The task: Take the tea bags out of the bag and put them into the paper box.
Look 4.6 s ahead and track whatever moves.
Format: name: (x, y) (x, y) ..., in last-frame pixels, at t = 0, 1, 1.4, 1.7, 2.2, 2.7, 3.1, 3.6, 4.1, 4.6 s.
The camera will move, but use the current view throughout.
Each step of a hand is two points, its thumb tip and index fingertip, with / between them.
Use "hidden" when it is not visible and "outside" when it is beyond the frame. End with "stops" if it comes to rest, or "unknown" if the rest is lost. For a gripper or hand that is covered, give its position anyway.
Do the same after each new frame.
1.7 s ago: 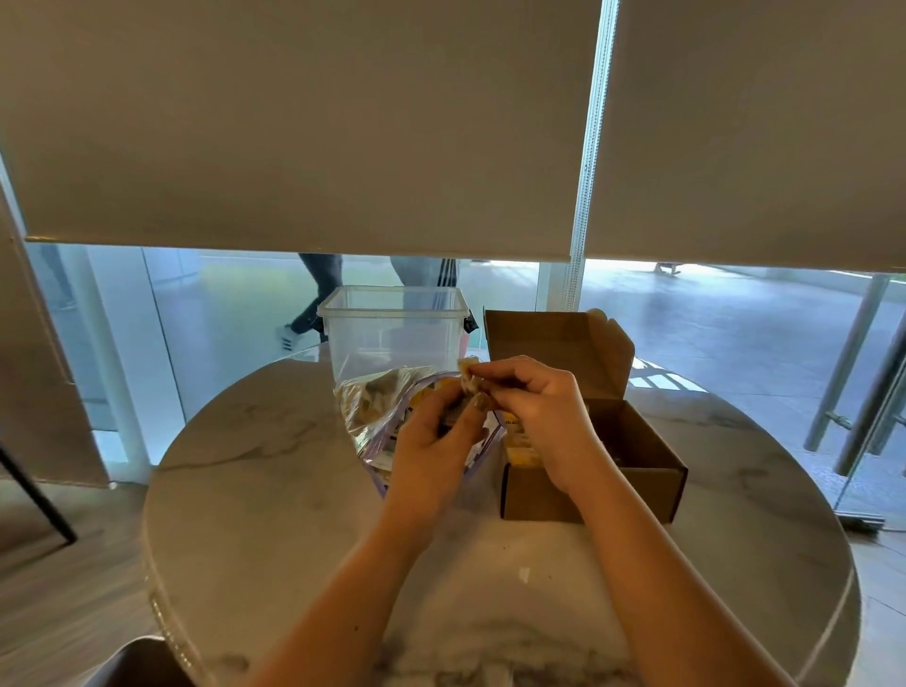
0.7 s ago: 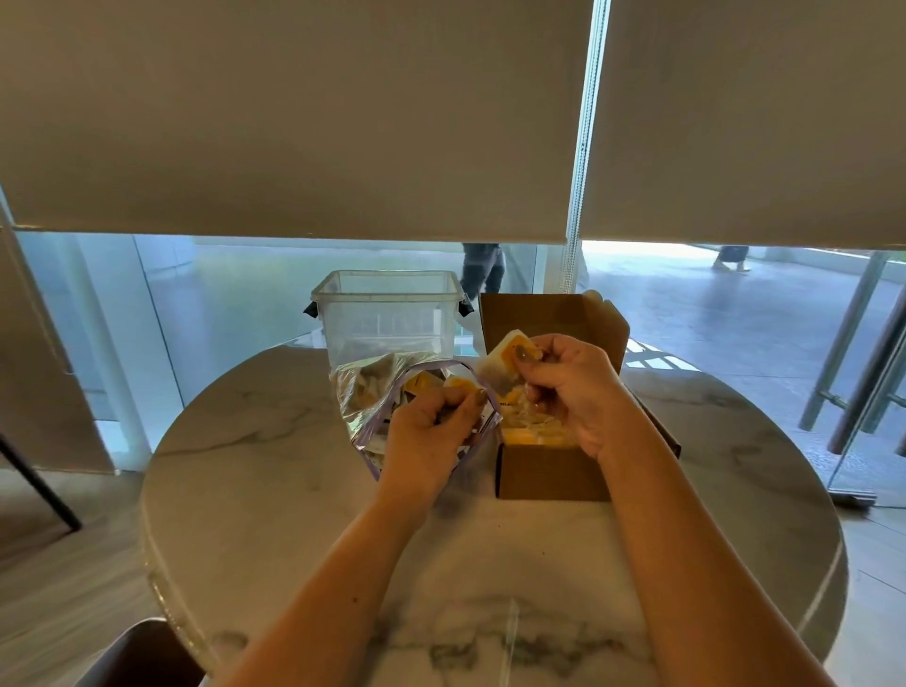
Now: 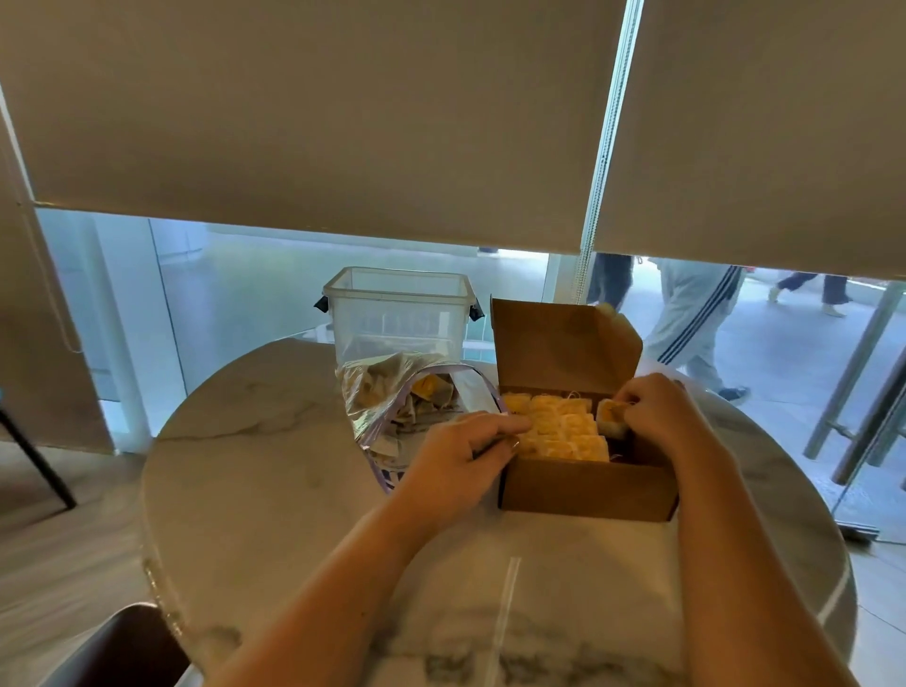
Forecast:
tea bag with yellow tag: hidden hidden hidden (487, 410) (469, 409) (470, 404) (503, 372) (489, 412) (490, 418) (612, 406)
tea bag with yellow tag: hidden hidden hidden hidden hidden hidden (465, 408) (473, 417) (480, 427) (488, 436)
left hand: (513, 440)/(535, 416) (516, 440)/(537, 426) (515, 439)/(535, 425) (511, 417)/(499, 363) (514, 415)/(470, 353) (507, 430)/(474, 359) (460, 397)/(479, 371) (462, 379)/(476, 389) (471, 396)/(484, 408) (517, 438)/(520, 422)
right hand: (612, 395)/(612, 398) (626, 386)/(627, 381) (625, 393)/(629, 391) (632, 374)/(636, 337) (473, 384)/(480, 378) (460, 420)/(464, 396) (502, 370)/(509, 360) (480, 406)/(478, 381) (497, 402)/(495, 392) (637, 396)/(627, 379)

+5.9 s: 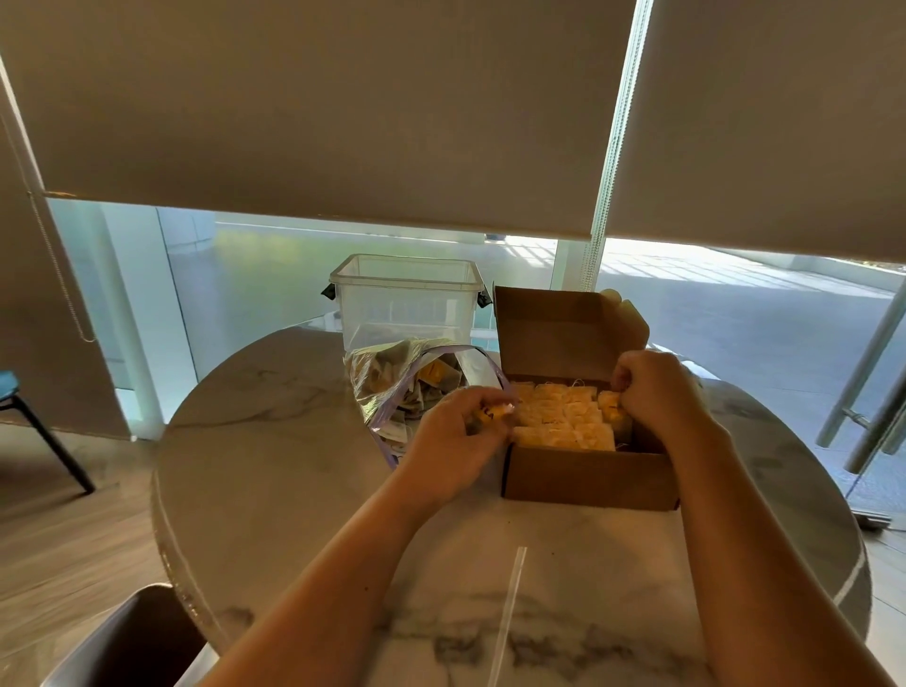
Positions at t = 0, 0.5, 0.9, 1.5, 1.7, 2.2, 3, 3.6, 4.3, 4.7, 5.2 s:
silver foil zip bag: (406, 390) (406, 390) (406, 390) (406, 390) (406, 390) (406, 390) (402, 384) (424, 393) (416, 387) (411, 407) (413, 429)
tea bag with yellow tag: (494, 414) (494, 399) (594, 365) (608, 403) (608, 404) (611, 408) stops
tea bag with yellow tag: hidden hidden hidden hidden hidden hidden hidden hidden hidden (417, 410) (451, 367)
left hand: (511, 411)/(515, 386) (501, 390)/(492, 359) (529, 426)/(521, 389) (530, 436)/(529, 407) (529, 437)/(528, 408) (530, 437)/(528, 406) (458, 394)/(481, 393) (368, 381)/(402, 354) (363, 380)/(398, 350) (377, 387)/(412, 359) (410, 367)/(418, 355)
right hand: (622, 379)/(610, 383) (500, 397)/(501, 387) (609, 359)/(607, 348) (612, 401)/(609, 406) (622, 388)/(619, 389) (624, 411)/(617, 407) (624, 358)/(608, 343) (404, 430)/(385, 405) (402, 439)/(400, 440) (424, 411)/(418, 395) (450, 373)/(444, 355)

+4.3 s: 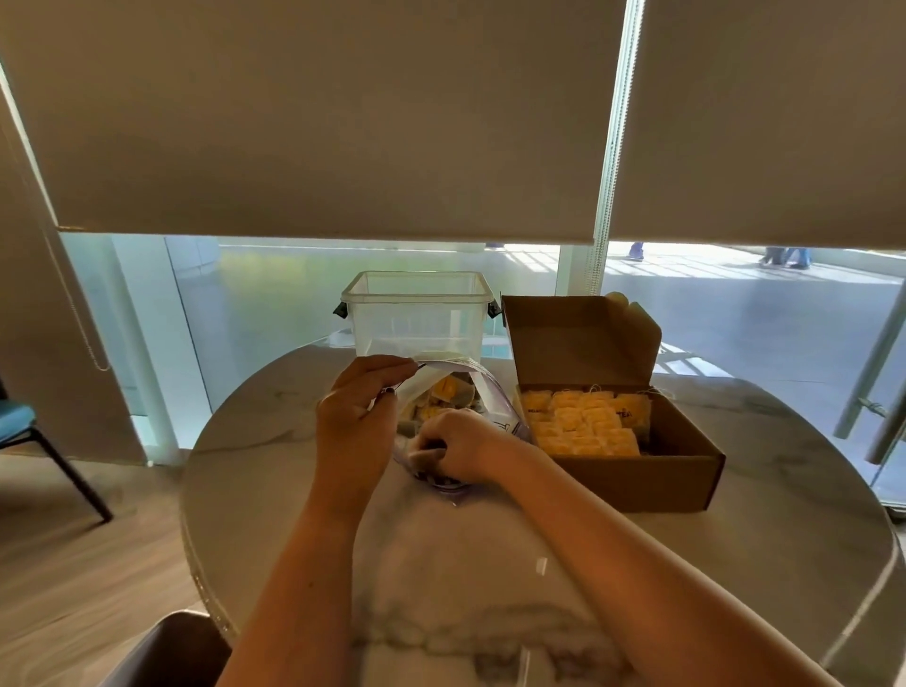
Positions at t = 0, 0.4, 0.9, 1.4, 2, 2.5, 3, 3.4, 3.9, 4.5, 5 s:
silver foil zip bag: (442, 404) (437, 422) (443, 443) (431, 414) stops
tea bag with yellow tag: hidden (437, 424) (471, 381) (501, 379) (505, 387) (496, 379) (584, 361) (647, 409) (628, 428) (629, 425) hidden
tea bag with yellow tag: hidden hidden (451, 395) (472, 384) (452, 389) (453, 393) (502, 420) (527, 445) (524, 443) (518, 419) (548, 388)
left hand: (384, 397)/(417, 366) (398, 404)/(431, 375) (431, 383)/(438, 371) (473, 376)/(507, 374) (497, 380)/(474, 353) (495, 371)/(480, 362) (542, 427)/(528, 397) (556, 454)/(555, 418) (552, 449)/(553, 418) (525, 422)/(524, 381) (541, 419)/(518, 373)
right hand: (424, 454)/(421, 454) (445, 425)/(437, 409) (470, 386)/(463, 369) (493, 388)/(485, 371) (509, 387)/(479, 385) (502, 384)/(486, 397) (588, 361)/(585, 353) (659, 390)/(649, 384) (634, 410)/(633, 395) (630, 398)/(620, 388) (542, 390)/(543, 385)

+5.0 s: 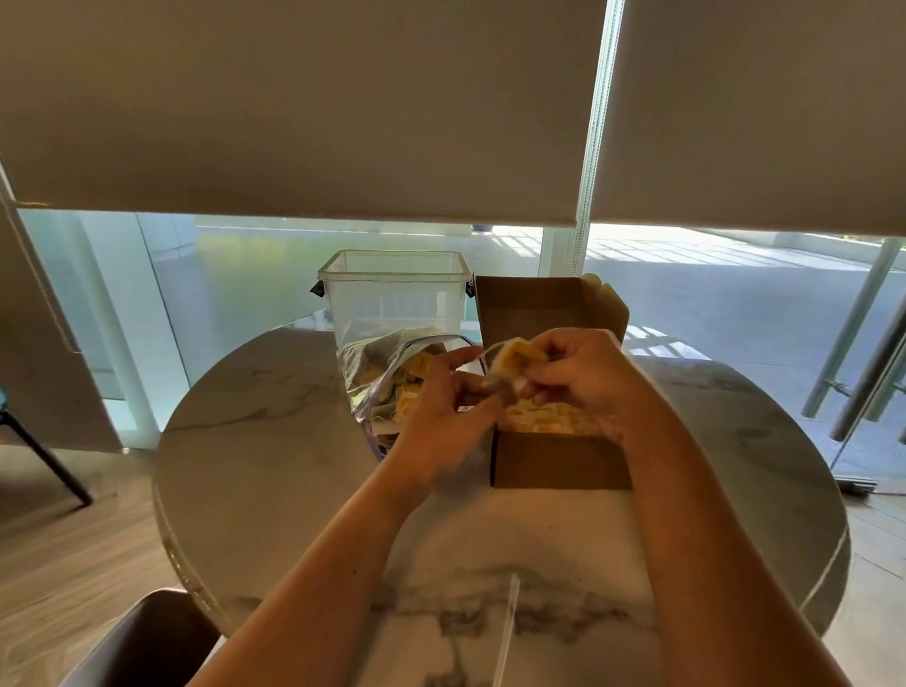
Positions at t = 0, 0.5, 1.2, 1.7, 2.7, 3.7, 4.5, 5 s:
silver foil zip bag: (392, 382) (392, 382) (392, 382) (418, 402) (411, 404) (398, 385) stops
tea bag with yellow tag: (515, 361) (610, 409) (606, 407) (604, 408) (604, 408) hidden hidden hidden
tea bag with yellow tag: hidden hidden hidden hidden (423, 374) (490, 382) (617, 404) (608, 403)
tea bag with yellow tag: hidden hidden hidden hidden (412, 369) (469, 353) (493, 382) (496, 385)
left hand: (509, 392)/(488, 348) (521, 421)/(524, 410) (522, 424)/(526, 411) (383, 368)/(406, 363) (376, 350)/(398, 323) (466, 357)/(484, 356) (488, 372)/(498, 380) (494, 375)/(503, 385)
right hand: (511, 364)/(512, 359) (615, 402)/(609, 401) (608, 375)/(602, 371) (426, 399)/(416, 383) (410, 381)/(402, 368) (476, 371)/(482, 344) (623, 394)/(623, 398) (604, 392)/(605, 367)

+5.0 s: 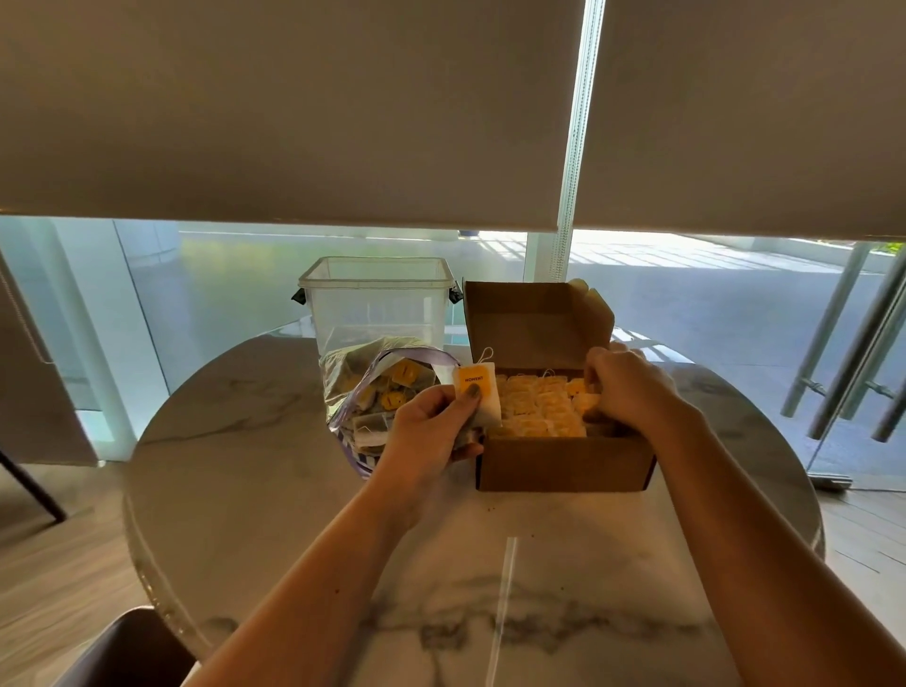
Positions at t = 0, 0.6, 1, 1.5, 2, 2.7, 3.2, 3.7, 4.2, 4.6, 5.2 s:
tea bag with yellow tag: (477, 392) (497, 376) (606, 420) (593, 415) hidden hidden hidden hidden (600, 414) (605, 424) hidden
tea bag with yellow tag: hidden hidden (464, 432) (462, 426) (479, 400) (481, 373) (476, 377) (492, 385) (617, 367) (635, 370) (611, 420)
left hand: (475, 383)/(485, 393) (481, 388)/(488, 386) (468, 392)/(484, 381) (463, 408)/(487, 386) (502, 418)/(472, 356) (459, 367)/(474, 369) (450, 371)/(470, 367) (454, 377)/(483, 377) (564, 389)/(570, 385) (601, 417)/(606, 392) (597, 409)/(581, 374)
right hand: (586, 397)/(587, 372) (497, 376)/(496, 368) (597, 415)/(598, 413) (588, 410)/(596, 387) (493, 370)/(489, 360) (477, 379)/(489, 345) (496, 349)/(487, 337) (495, 375)/(496, 365) (616, 364)/(618, 350) (642, 363)/(645, 344) (608, 414)/(597, 410)

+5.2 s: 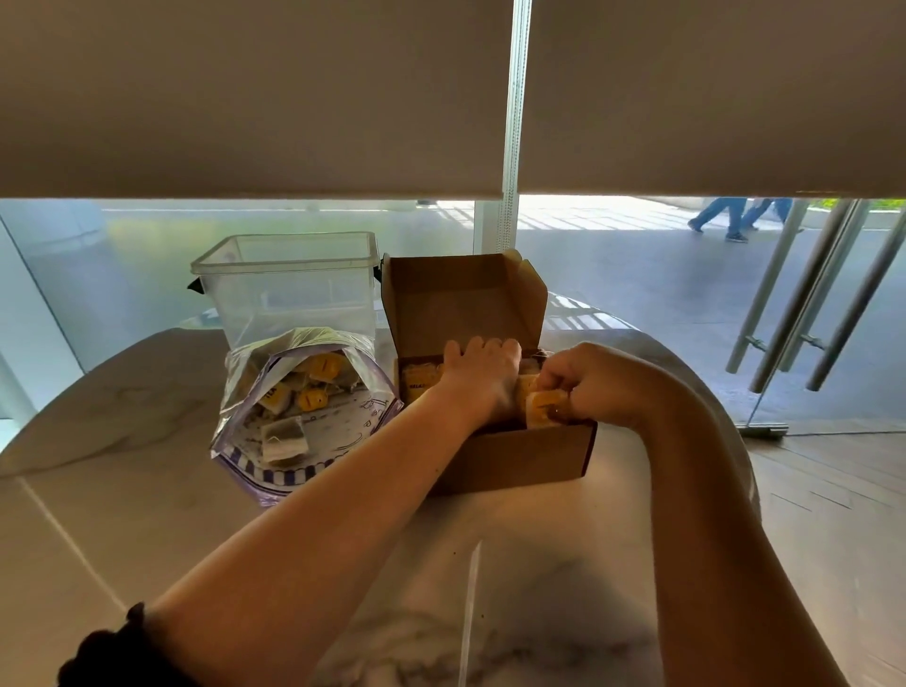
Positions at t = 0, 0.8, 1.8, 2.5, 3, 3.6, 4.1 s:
silver foil zip bag: (302, 408) (302, 408) (302, 408) (261, 422) (197, 452) stops
tea bag with yellow tag: (546, 408) (538, 397) hidden (509, 412) hidden hidden hidden
tea bag with yellow tag: (283, 441) (283, 441) (283, 441) (285, 441) (414, 386) (536, 398) (534, 403)
left hand: (534, 395)/(518, 357) (547, 410)/(529, 350) (297, 375)/(305, 377) (248, 426)/(278, 391) (312, 441)/(343, 417) (399, 453)/(429, 430) (399, 456)/(431, 428)
right hand: (542, 403)/(530, 399) (538, 383)/(537, 362) (365, 385)/(361, 375) (301, 433)/(284, 426) (429, 371)/(420, 364) (534, 391)/(531, 384) (532, 394)/(523, 381)

